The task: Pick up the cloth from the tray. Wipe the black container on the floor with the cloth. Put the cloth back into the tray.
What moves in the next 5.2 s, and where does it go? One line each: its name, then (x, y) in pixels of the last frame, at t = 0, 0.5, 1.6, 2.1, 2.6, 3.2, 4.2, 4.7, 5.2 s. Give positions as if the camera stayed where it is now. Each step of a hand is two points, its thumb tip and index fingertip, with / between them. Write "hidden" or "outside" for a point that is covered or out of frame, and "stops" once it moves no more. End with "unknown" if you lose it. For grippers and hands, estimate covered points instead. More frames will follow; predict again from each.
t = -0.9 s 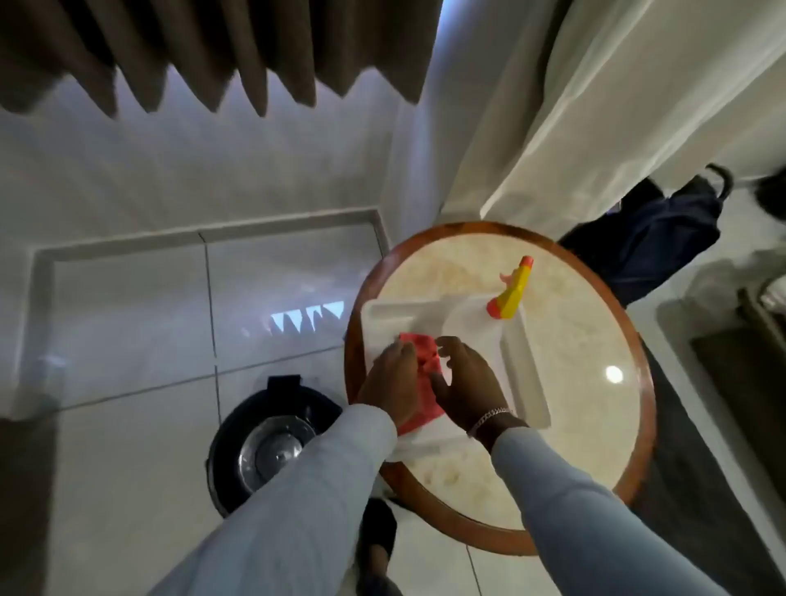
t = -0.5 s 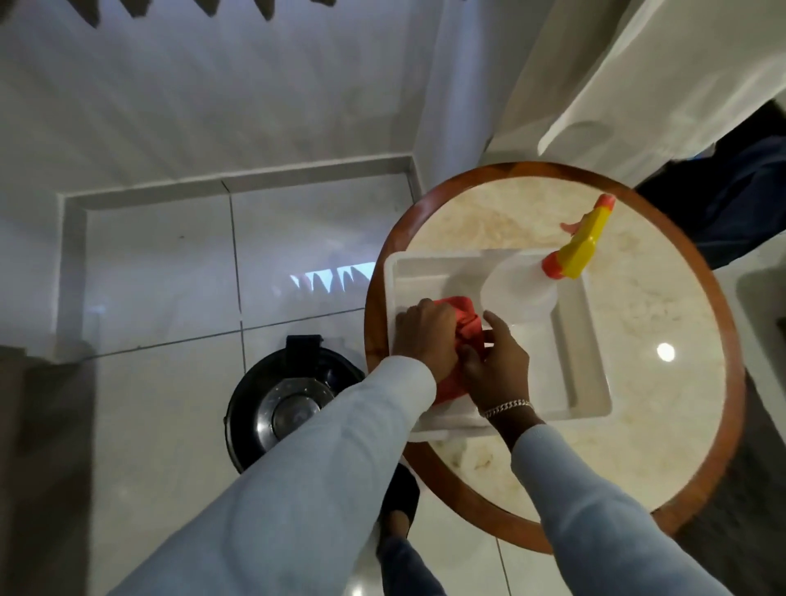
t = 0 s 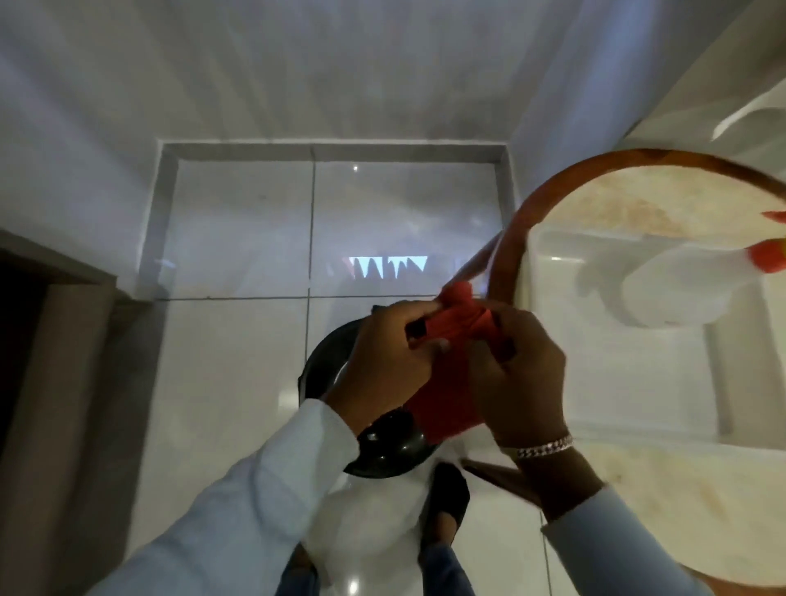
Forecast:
red cloth: (451, 362) (386, 391) (377, 367) (356, 369) (350, 394) (374, 371) (387, 401) (373, 409) (403, 394)
left hand: (451, 339)/(456, 312) (346, 406)/(329, 342) (345, 434)/(340, 342) (344, 434)/(339, 343) (343, 435)/(340, 345) (347, 434)/(341, 345) (350, 437)/(345, 348) (354, 418)/(345, 381) (392, 382)/(400, 361)
right hand: (479, 342)/(473, 308) (406, 365)/(404, 354) (368, 365)/(379, 345) (340, 375)/(353, 347) (332, 418)/(337, 388) (356, 379)/(362, 354) (379, 416)/(377, 387) (382, 412)/(407, 381) (418, 400)/(422, 388)

